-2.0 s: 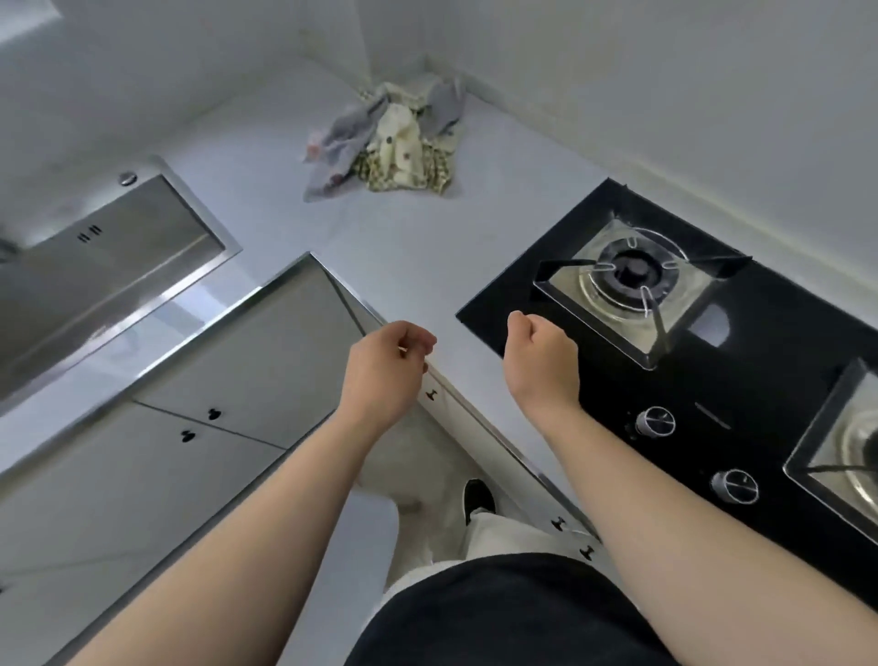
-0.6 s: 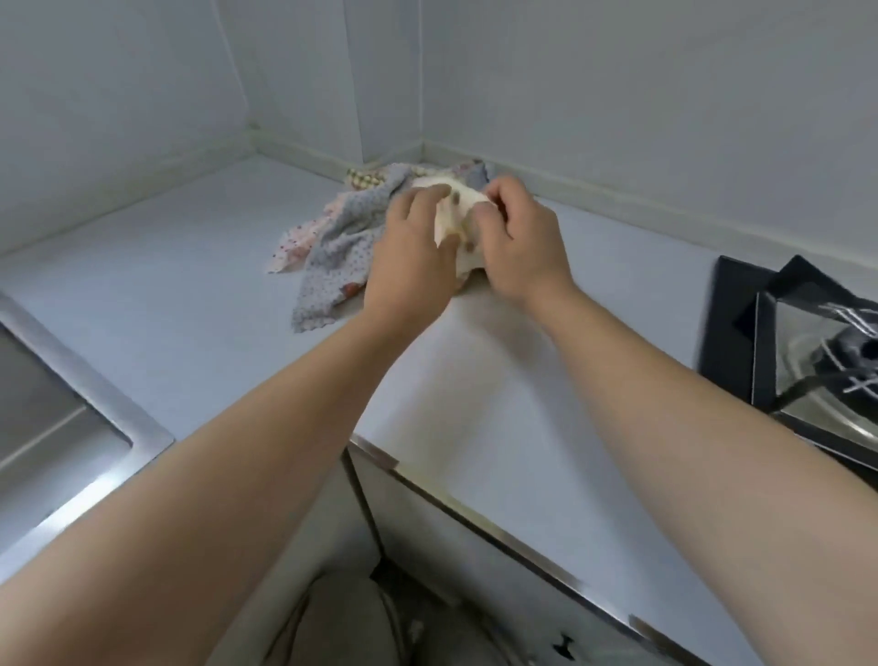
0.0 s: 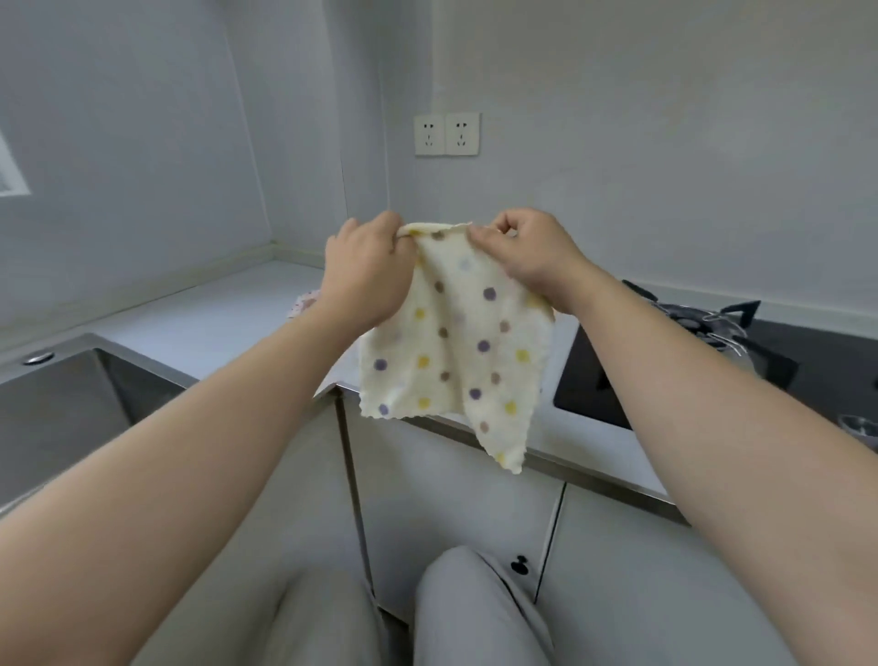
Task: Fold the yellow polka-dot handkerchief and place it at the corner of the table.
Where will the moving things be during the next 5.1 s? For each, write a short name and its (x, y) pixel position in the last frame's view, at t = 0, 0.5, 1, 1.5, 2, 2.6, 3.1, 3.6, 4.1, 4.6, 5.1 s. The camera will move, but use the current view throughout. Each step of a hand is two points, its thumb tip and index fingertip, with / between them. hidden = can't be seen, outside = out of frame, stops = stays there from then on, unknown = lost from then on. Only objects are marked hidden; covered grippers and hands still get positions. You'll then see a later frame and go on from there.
yellow polka-dot handkerchief: (457, 332) (423, 353) (460, 354) (469, 349) (466, 351) (464, 349) (464, 348) (465, 348) (470, 358) (470, 361) (464, 364)
left hand: (396, 236)/(397, 254) (397, 276)/(415, 270) (393, 289)/(397, 287) (412, 345)/(417, 335) (432, 373)/(422, 366) (422, 355)/(415, 360) (420, 362)/(414, 369) (432, 346)/(420, 358) (456, 345)/(452, 329) (428, 346)/(417, 328) (417, 325)/(406, 329)
right hand: (467, 225)/(493, 246) (498, 300)/(487, 295) (506, 302)/(498, 299) (535, 354)/(513, 347) (534, 367)/(520, 361) (521, 357)/(519, 354) (518, 364)/(532, 368) (520, 357)/(517, 348) (479, 348)/(478, 332) (514, 334)/(527, 339) (525, 338)/(512, 332)

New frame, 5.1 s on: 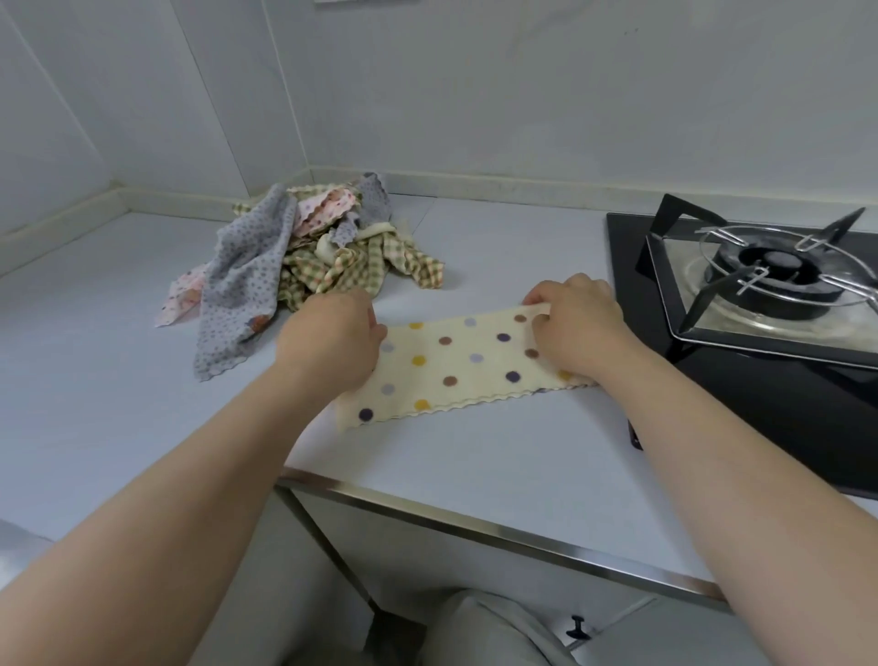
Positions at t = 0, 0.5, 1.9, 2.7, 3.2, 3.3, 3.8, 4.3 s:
yellow polka-dot handkerchief: (460, 363) (460, 363) (435, 352) (388, 323) (378, 353) (380, 352) (398, 341) (399, 343)
left hand: (377, 316)/(361, 326) (362, 311)/(366, 304) (456, 284)/(453, 280) (369, 259)/(378, 253) (370, 286)/(384, 283) (366, 282)/(379, 280) (389, 274)/(403, 246) (396, 268)/(385, 266)
right hand: (549, 314)/(523, 302) (522, 316)/(514, 317) (459, 312)/(472, 323) (434, 356)/(466, 355) (436, 388)/(423, 362) (437, 385)/(431, 369) (448, 393)/(454, 364) (431, 377)/(462, 360)

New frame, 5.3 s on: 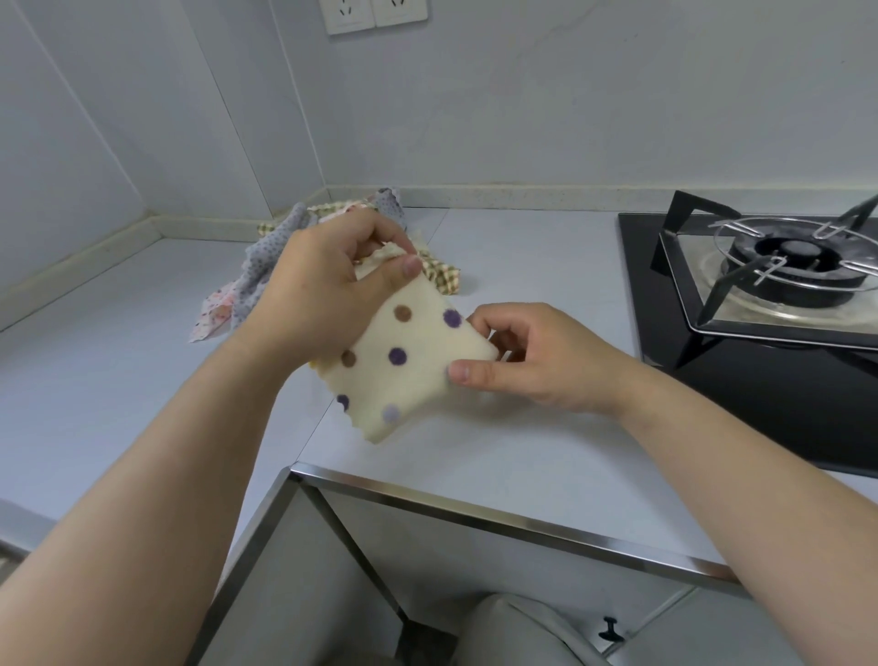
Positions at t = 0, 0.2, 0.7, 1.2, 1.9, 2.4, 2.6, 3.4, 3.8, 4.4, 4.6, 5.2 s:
yellow polka-dot handkerchief: (401, 346) (405, 345) (432, 332) (399, 314) (428, 307) (427, 306) (420, 290) (484, 331) (476, 333) (475, 348) (478, 352) (716, 197)
left hand: (415, 257)/(407, 254) (415, 256)/(409, 255) (415, 280)/(409, 294) (371, 250)/(368, 277) (392, 247)/(390, 267) (391, 234)/(381, 256) (375, 220)/(371, 241) (452, 273)/(449, 289) (401, 274)/(420, 308) (403, 286)/(424, 323) (405, 294)/(423, 323) (588, 78)/(607, 135)
right hand: (449, 371)/(474, 368) (455, 357)/(478, 361) (485, 298)/(497, 307) (426, 366)/(446, 291) (482, 342)/(479, 297) (469, 360)/(460, 307) (474, 337)/(474, 287) (530, 256)/(502, 296) (540, 254)/(527, 299) (522, 275)/(516, 315) (529, 278)/(523, 318) outside

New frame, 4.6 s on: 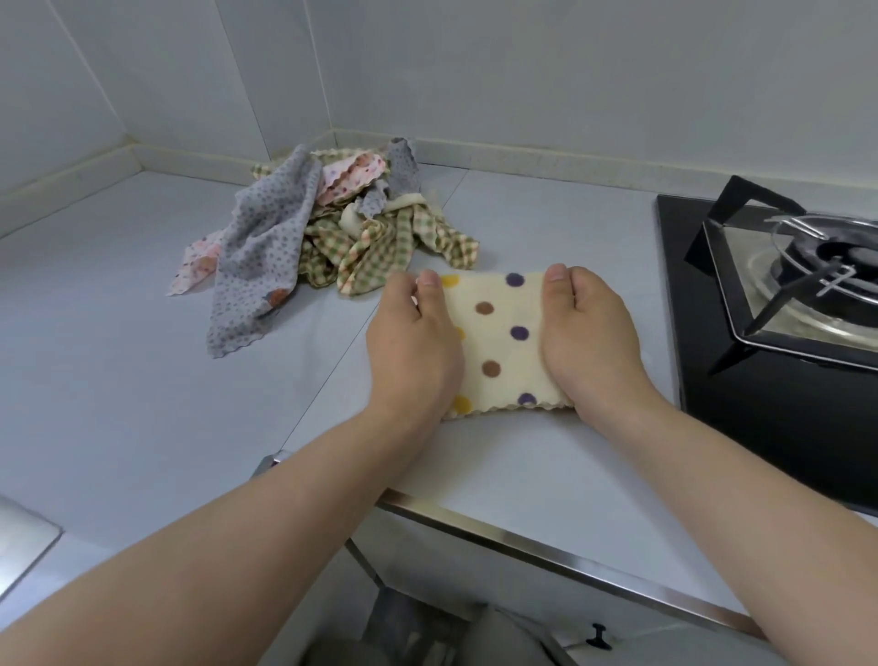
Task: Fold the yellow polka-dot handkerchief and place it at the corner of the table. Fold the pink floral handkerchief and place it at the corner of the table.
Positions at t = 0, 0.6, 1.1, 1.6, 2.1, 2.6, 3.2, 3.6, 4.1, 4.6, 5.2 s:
yellow polka-dot handkerchief: (497, 342) outside hidden hidden hidden hidden outside outside outside outside outside
left hand: (419, 267)/(437, 303) outside/(756, 83) unknown
right hand: (564, 263)/(550, 308) outside unknown

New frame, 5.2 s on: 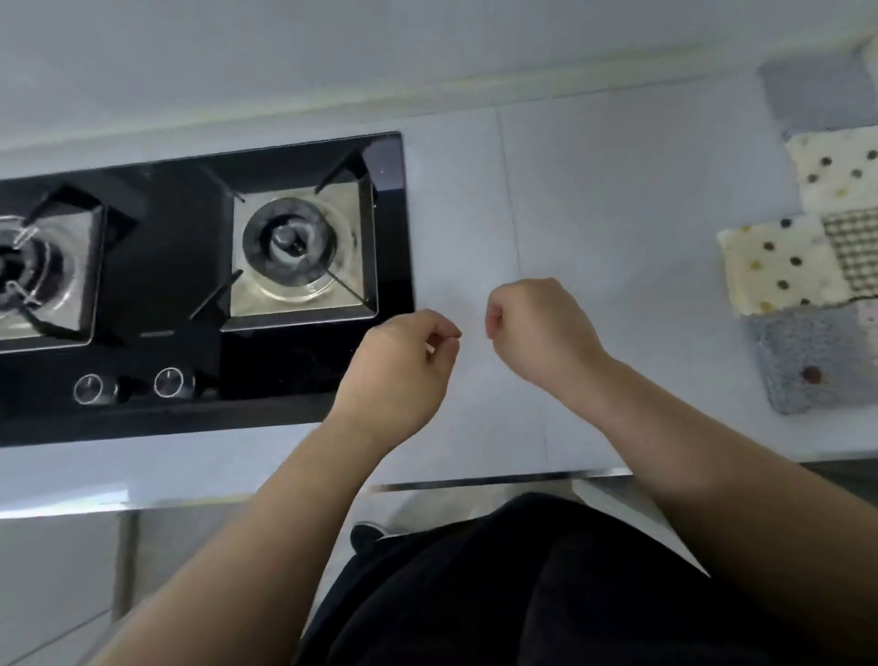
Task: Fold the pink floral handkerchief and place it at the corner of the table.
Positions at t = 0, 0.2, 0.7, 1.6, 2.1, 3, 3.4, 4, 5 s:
left hand: (448, 339)/(458, 338) (264, 430)/(279, 426) outside outside outside outside outside outside outside
right hand: (518, 321)/(499, 332) (369, 400)/(337, 421) outside outside outside outside outside outside outside

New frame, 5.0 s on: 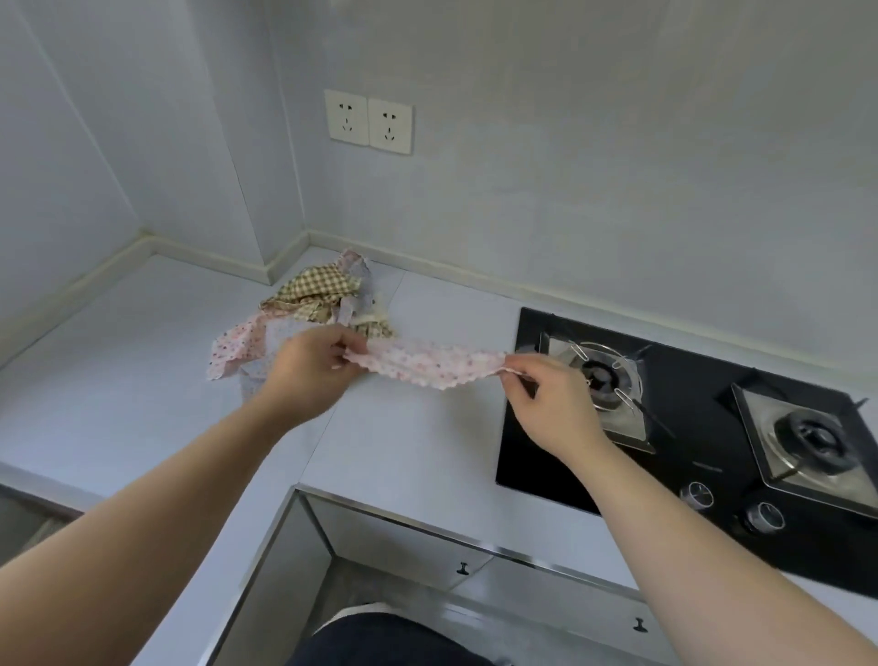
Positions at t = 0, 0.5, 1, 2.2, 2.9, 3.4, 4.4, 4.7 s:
pink floral handkerchief: (429, 364) (426, 450) (415, 495) (417, 427) (420, 425) (424, 415) (421, 446) (424, 442)
left hand: (361, 367)/(364, 354) (376, 453)/(370, 457) (370, 454)/(362, 463) (371, 388)/(366, 385) (368, 385)/(364, 377) (364, 374)/(366, 377) (394, 428)/(382, 427) (415, 418)/(421, 394)
right hand: (506, 374)/(501, 364) (478, 463)/(477, 462) (485, 484)/(483, 487) (469, 411)/(478, 387) (478, 404)/(479, 406) (486, 399)/(487, 401) (476, 424)/(482, 440) (445, 418)/(443, 407)

